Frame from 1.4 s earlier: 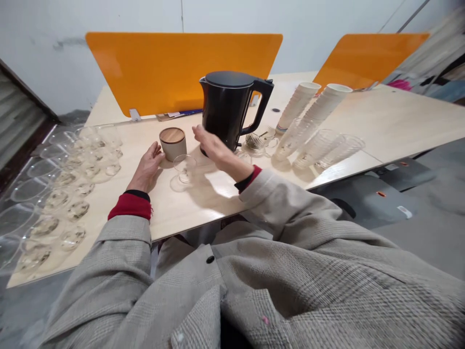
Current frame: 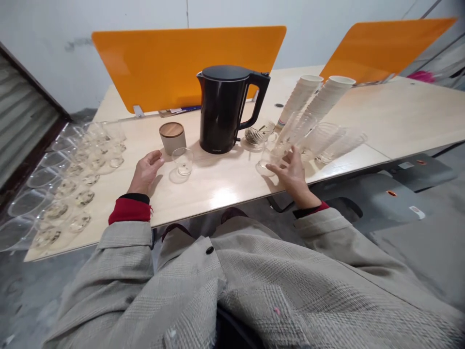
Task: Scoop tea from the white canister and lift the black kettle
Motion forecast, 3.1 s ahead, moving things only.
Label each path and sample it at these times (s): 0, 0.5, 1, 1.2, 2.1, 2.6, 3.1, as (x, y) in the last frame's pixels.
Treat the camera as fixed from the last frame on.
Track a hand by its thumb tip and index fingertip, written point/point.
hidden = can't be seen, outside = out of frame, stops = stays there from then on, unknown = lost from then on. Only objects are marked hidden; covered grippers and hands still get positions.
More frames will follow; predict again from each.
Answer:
left hand: (167, 161)/(163, 152) (182, 172)/(180, 157) (180, 175)/(179, 160) (175, 173)/(170, 155) (176, 179)/(175, 164) (173, 178)/(173, 167) (174, 179)/(175, 169)
right hand: (266, 165)/(289, 140) (201, 177)/(201, 153) (197, 177)/(191, 153) (199, 171)/(197, 150) (194, 175)/(189, 160) (194, 176)/(188, 164) (192, 179)/(186, 165)

